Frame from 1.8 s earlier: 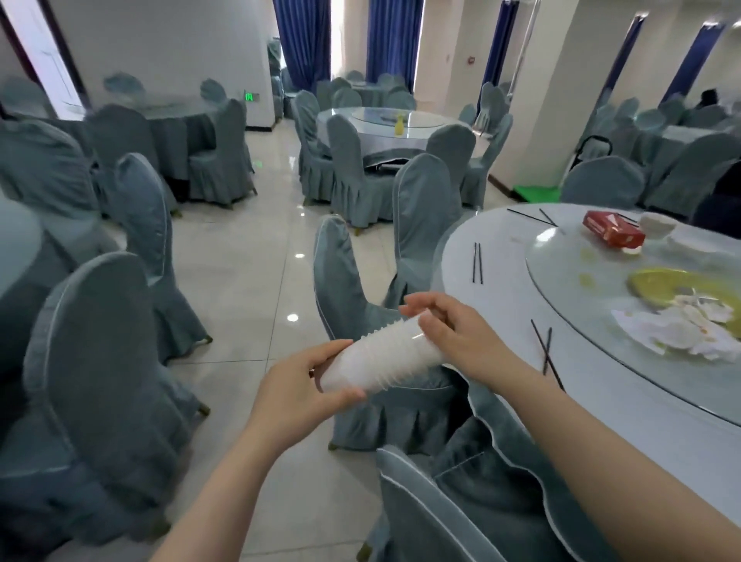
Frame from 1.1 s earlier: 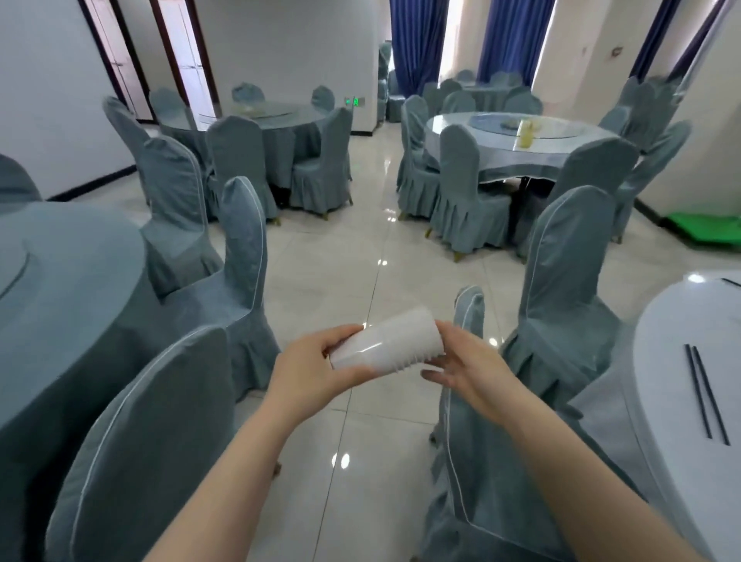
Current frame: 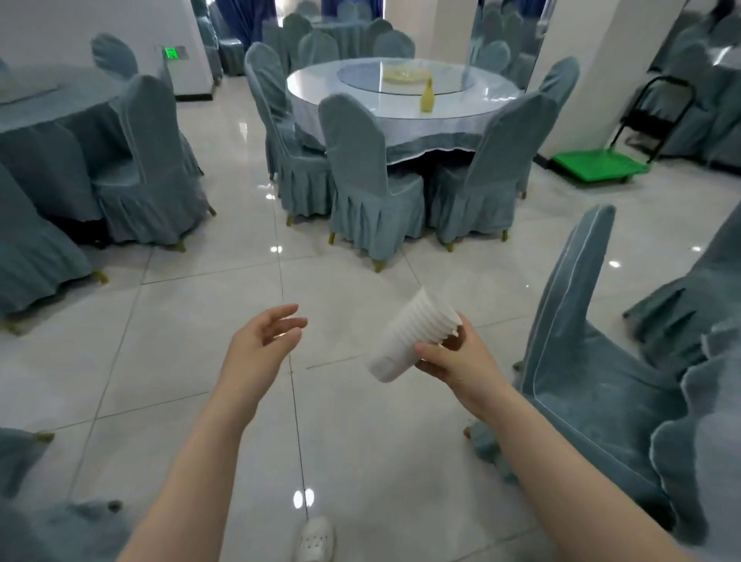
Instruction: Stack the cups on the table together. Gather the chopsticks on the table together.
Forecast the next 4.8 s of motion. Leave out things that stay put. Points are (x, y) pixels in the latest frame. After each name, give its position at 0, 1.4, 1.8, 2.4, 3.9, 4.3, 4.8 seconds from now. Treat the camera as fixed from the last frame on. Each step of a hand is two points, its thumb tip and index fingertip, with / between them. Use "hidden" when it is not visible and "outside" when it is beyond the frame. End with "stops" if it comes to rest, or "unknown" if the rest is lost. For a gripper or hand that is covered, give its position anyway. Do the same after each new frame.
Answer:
stack of white cups: (413, 336) (685, 141) outside outside outside stops
left hand: (296, 333)/(300, 308) (624, 91)/(635, 85) (725, 109)/(735, 106) outside outside outside outside
right hand: (412, 350)/(426, 311) (680, 138)/(703, 143) outside outside outside outside outside

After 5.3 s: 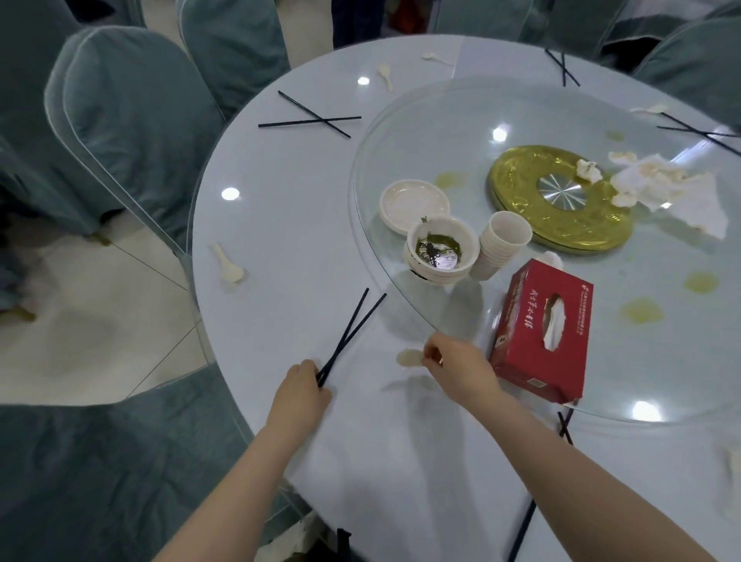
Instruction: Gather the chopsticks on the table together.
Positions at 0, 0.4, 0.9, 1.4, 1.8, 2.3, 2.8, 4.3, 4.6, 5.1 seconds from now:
white soup spoon: (417, 359) (392, 375) (397, 384) stops
black chopsticks: (342, 345) (289, 352) (353, 374) (388, 408) (491, 485) outside outside hidden outside outside
black chopsticks: (553, 463) (553, 463) (570, 494) (542, 476) (685, 553) outside outside hidden hidden hidden
left hand: (321, 386)/(316, 384) (277, 393)/(282, 392) (357, 395)/(334, 425) (404, 422)/(400, 460) (520, 509)/(541, 548) outside outside unknown
right hand: (424, 358)/(427, 357) (395, 380)/(398, 377) (542, 488)/(601, 503) (559, 530)/(551, 508) outside outside unknown

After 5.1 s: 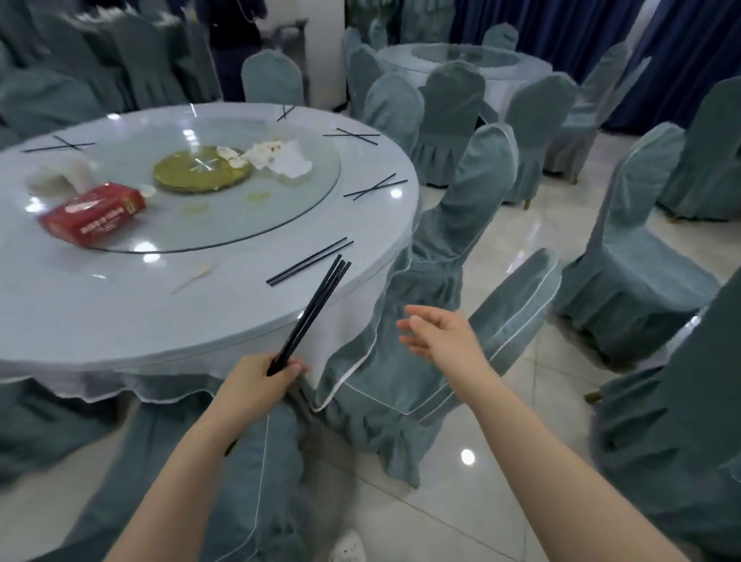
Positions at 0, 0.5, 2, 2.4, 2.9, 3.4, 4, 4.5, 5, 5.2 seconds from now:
black chopsticks: (293, 342) (209, 302) (197, 264) (185, 275) (258, 273) (412, 243) (565, 249) (580, 206) (532, 196) (504, 186)
black chopsticks: (309, 262) (309, 262) (237, 260) (215, 269) hidden hidden hidden hidden hidden hidden
left hand: (296, 363)/(307, 370) (224, 306)/(236, 307) (204, 268)/(212, 274) (194, 277)/(193, 287) (270, 279)/(256, 284) (426, 240)/(429, 253) (572, 241)/(588, 241) (583, 202)/(597, 198) (531, 192)/(541, 185) (502, 182)/(510, 175)
right hand: (414, 317)/(405, 307) (354, 277)/(348, 272) (230, 253)/(232, 261) (214, 247)/(233, 242) (296, 234)/(305, 235) (508, 242)/(506, 239) (735, 273)/(727, 264) (706, 212)/(699, 207) (610, 174)/(613, 169) (567, 161)/(569, 157)

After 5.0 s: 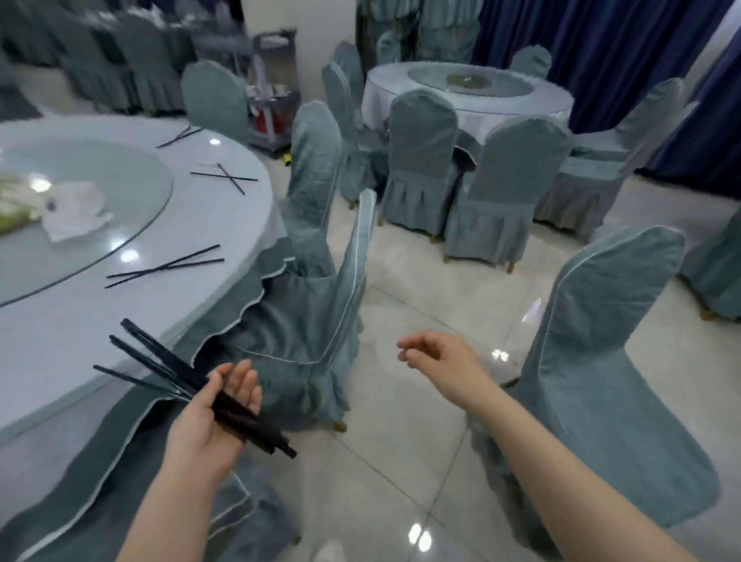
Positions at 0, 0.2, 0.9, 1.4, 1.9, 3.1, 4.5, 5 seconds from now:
black chopsticks: (199, 389) (186, 349) (97, 342) (115, 373) (126, 361) (330, 176) (282, 168) (254, 183)
black chopsticks: (164, 267) (164, 267) (164, 267) (170, 267) (167, 265) (331, 180) hidden hidden
left hand: (224, 370)/(233, 364) (205, 332)/(214, 325) (116, 326)/(120, 313) (121, 358)/(124, 344) (133, 345)/(137, 330) (326, 171)/(340, 170) (269, 168)/(279, 161) (242, 185)/(249, 175)
right hand: (405, 352)/(399, 349) (357, 301)/(351, 298) (231, 272)/(224, 260) (209, 265)/(206, 255) (218, 270)/(226, 268) (363, 178)/(367, 175) (277, 151)/(279, 154) (234, 177)/(247, 177)

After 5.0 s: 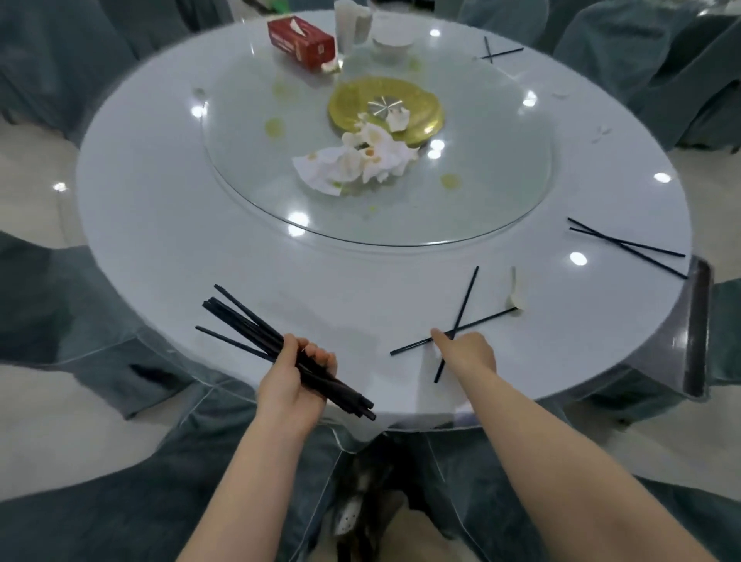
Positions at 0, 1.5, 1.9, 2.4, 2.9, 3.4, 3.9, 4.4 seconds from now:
black chopsticks: (287, 356) outside outside outside outside outside (687, 297) (687, 306)
black chopsticks: (455, 329) outside outside hidden hidden hidden hidden hidden
black chopsticks: (625, 245) (625, 245) (625, 245) (625, 245) (625, 245) (625, 245) (623, 245) (641, 252)
left hand: (292, 333)/(306, 345) outside outside outside outside outside (667, 275)/(695, 286) (668, 285)/(696, 294)
right hand: (434, 329)/(450, 353) outside outside outside outside outside (673, 272)/(668, 251) (682, 272)/(704, 272)

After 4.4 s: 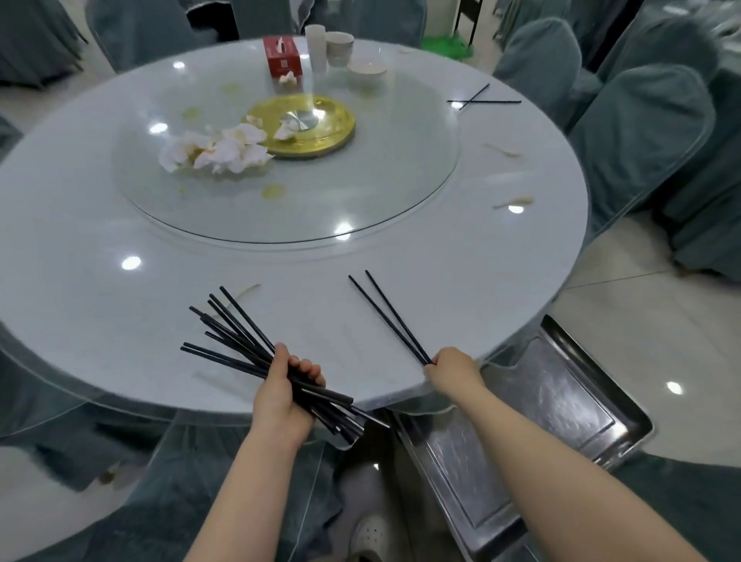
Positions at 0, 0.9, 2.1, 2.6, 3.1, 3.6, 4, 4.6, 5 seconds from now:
black chopsticks: (276, 370) outside outside outside outside outside (656, 48) (596, 62) (609, 71)
black chopsticks: (396, 324) outside hidden hidden hidden hidden hidden hidden hidden
left hand: (282, 341)/(294, 362) outside outside outside outside (732, 51)/outside (644, 37)/(654, 34) (583, 54)/(585, 50) (593, 68)/(594, 66)
right hand: (433, 368)/(440, 376) outside outside outside outside outside (649, 26)/(649, 26) (527, 70)/(508, 70) (505, 102)/(485, 93)

